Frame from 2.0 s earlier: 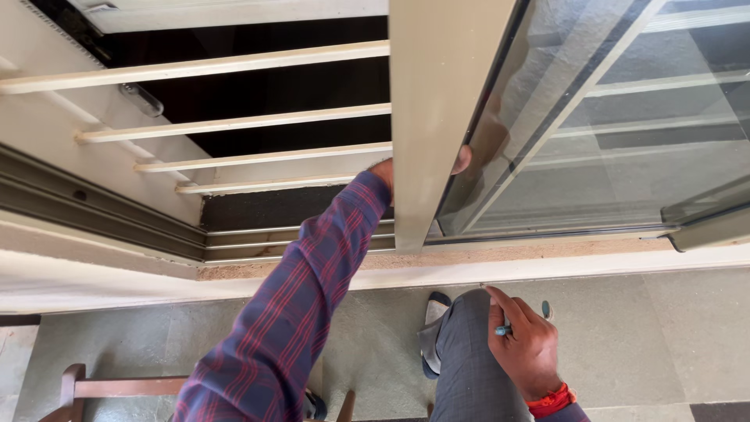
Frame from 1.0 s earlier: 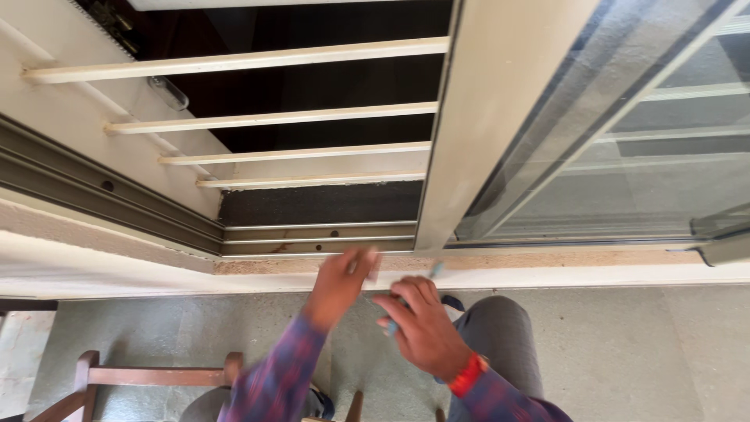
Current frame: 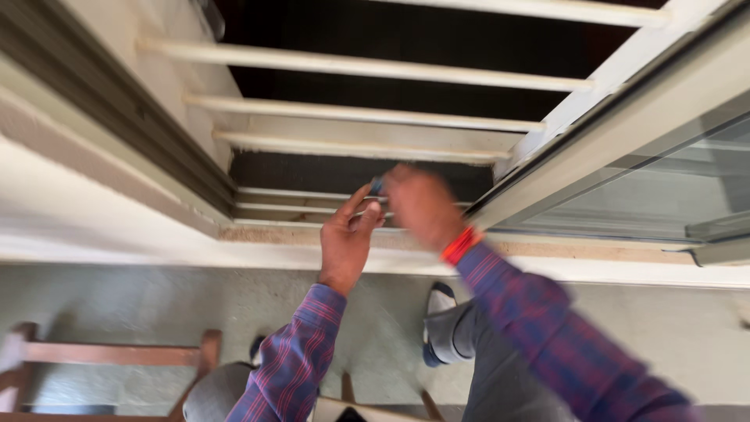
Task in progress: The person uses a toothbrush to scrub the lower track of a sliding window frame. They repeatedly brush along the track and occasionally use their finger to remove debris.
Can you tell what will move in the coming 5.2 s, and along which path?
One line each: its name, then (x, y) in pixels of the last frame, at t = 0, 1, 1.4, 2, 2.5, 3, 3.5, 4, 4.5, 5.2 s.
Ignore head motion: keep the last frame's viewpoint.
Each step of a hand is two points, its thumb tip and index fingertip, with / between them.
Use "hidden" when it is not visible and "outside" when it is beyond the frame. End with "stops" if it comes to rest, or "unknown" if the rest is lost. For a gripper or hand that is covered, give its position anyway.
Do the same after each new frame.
blue toothbrush: (377, 188) (552, 205) (558, 203) (567, 198) (562, 213) (550, 212) (538, 212) (526, 211) (483, 207) (507, 203)
left hand: (374, 208)/(370, 188) (425, 215)/(427, 195) (422, 214)/(425, 198) (424, 213)/(430, 201) (422, 212)/(428, 202) (428, 215)/(433, 206) (420, 214)/(425, 202) (409, 214)/(417, 192) (405, 212)/(411, 187) (408, 211)/(414, 186)
right hand: (392, 201)/(391, 190) (552, 184)/(562, 185) (568, 201)/(576, 203) (573, 192)/(577, 192) (563, 201)/(576, 200) (554, 202)/(560, 202) (550, 189)/(553, 192) (528, 206)/(529, 206) (487, 209)/(488, 206) (505, 201)/(505, 193)

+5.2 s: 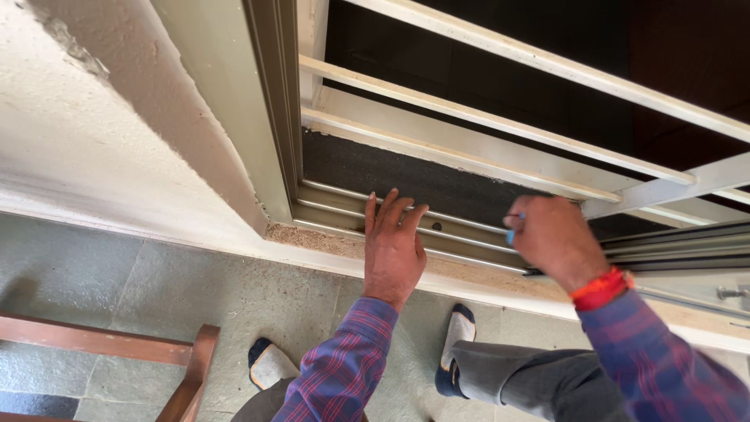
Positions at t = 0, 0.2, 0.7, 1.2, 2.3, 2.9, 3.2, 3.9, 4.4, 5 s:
blue toothbrush: (512, 233) (526, 216) (520, 237) (467, 226) (487, 236) (419, 220) (394, 206) (438, 219) stops
left hand: (413, 232)/(424, 207) (412, 229)/(424, 203) (407, 230)/(419, 204) (388, 218)/(404, 188) (355, 222)/(351, 203) (353, 220)/(353, 204) (344, 221)/(345, 202) (350, 220)/(351, 205) (350, 227)/(353, 205) (344, 222)/(355, 201)
right hand: (511, 232)/(509, 224) (538, 212)/(537, 206) (522, 227)/(527, 228) (464, 210)/(467, 209) (526, 255)/(506, 237) (462, 249)/(435, 219) (435, 227)/(407, 203) (480, 235)/(452, 214) (478, 230)/(448, 217) (462, 207)/(447, 210)

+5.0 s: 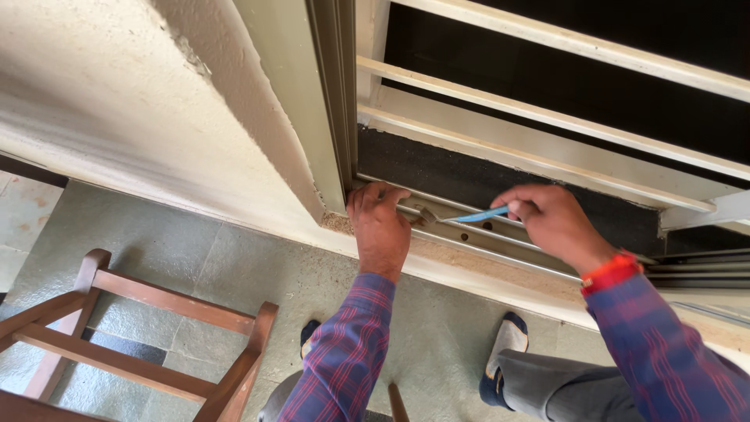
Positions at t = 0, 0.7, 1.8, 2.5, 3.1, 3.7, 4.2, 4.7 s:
blue toothbrush: (480, 216) (540, 287) (404, 184) (426, 179) (428, 188) (495, 219) (471, 210) (431, 202)
left hand: (393, 211)/(405, 192) (380, 216)/(379, 184) (367, 247)/(362, 188) (364, 252)/(360, 190) stops
right hand: (513, 206)/(496, 207) (549, 294)/(552, 280) (410, 183)/(410, 173) (437, 166)/(429, 167) (442, 185)/(433, 182) (507, 218)/(502, 212) (485, 214)/(483, 205) (444, 205)/(437, 199)

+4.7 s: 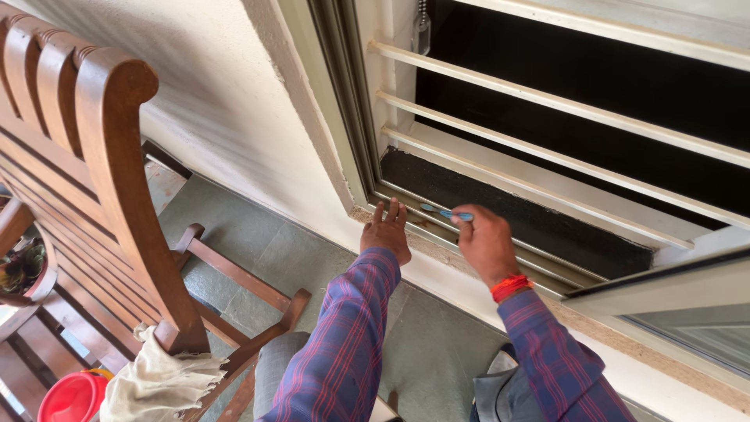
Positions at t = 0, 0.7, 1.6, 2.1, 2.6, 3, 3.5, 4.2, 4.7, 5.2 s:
blue toothbrush: (448, 213) (510, 228) (487, 217) (468, 222) (478, 221) (488, 222) (435, 250) (506, 244) (456, 219) (441, 213)
left hand: (391, 249)/(401, 202) (400, 233)/(409, 206) (422, 231)/(433, 216) (418, 229)/(423, 208) (418, 230)/(432, 210) (420, 239)/(420, 210) (393, 269)/(395, 250) (417, 234)/(408, 193) (410, 226)/(408, 196) (397, 237)/(393, 207)
right hand: (458, 217)/(453, 212) (517, 223)/(520, 223) (500, 217)/(496, 214) (481, 233)/(474, 223) (486, 221)/(485, 217) (489, 217)/(485, 218) (445, 241)/(441, 239) (516, 255)/(513, 245) (472, 241)/(460, 224) (460, 231)/(449, 218)

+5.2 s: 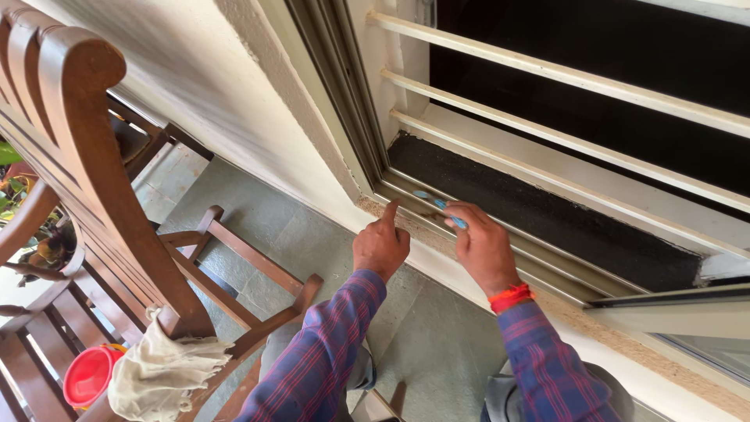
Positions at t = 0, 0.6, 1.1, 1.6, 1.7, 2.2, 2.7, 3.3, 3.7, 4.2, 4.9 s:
blue toothbrush: (442, 206) (459, 211) (535, 210) (558, 209) (559, 210) (526, 208) (509, 223) (526, 237) (500, 225) (451, 210) (446, 207)
left hand: (398, 230)/(395, 198) (413, 238)/(409, 199) (414, 237)/(415, 210) (429, 220)/(410, 191) (431, 218)/(405, 190) (426, 221)/(391, 193) (414, 220)/(397, 196) (379, 217)/(389, 199) (377, 221)/(392, 195) (376, 218)/(386, 198) (374, 255)/(389, 201)
right hand: (463, 225)/(450, 212) (471, 213)/(468, 207) (547, 193)/(540, 200) (563, 192)/(557, 202) (564, 192)/(559, 203) (526, 201)/(528, 198) (521, 212)/(522, 201) (532, 223)/(541, 218) (505, 217)/(506, 214) (456, 202)/(459, 201) (453, 206)/(458, 200)

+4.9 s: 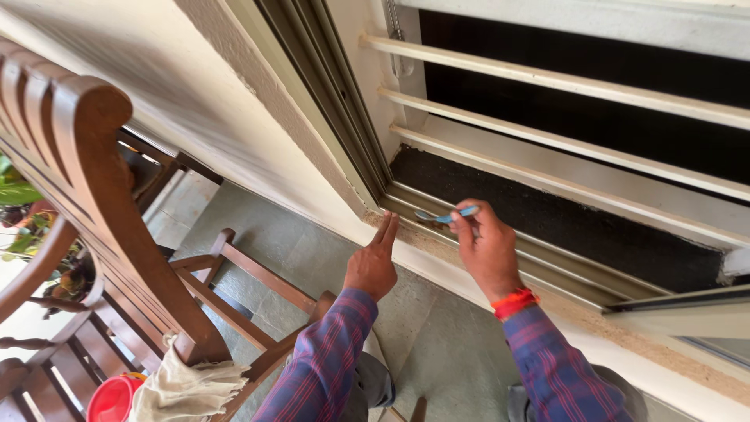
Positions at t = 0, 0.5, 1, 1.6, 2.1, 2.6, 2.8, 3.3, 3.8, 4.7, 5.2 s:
blue toothbrush: (448, 218) (443, 218) (422, 215) (398, 205) (390, 206) (385, 209) (382, 213) (389, 212) (403, 182) (385, 210) (422, 223)
left hand: (378, 268)/(391, 213) (377, 260)/(386, 211) (377, 255)/(391, 213) (378, 257)/(391, 215) (377, 253)/(390, 215) (381, 249)/(380, 210) (377, 251)/(382, 213) (380, 253)/(389, 215) (378, 255)/(389, 212) (379, 245)/(385, 209) (386, 242)/(394, 208)
right hand: (454, 216)/(459, 210) (448, 213)/(453, 209) (425, 218)/(430, 210) (400, 208)/(405, 203) (395, 210)/(395, 204) (392, 235)/(384, 224) (397, 240)/(392, 227) (395, 218)/(398, 212) (403, 172)/(404, 168) (393, 219)/(390, 210) (427, 237)/(428, 227)

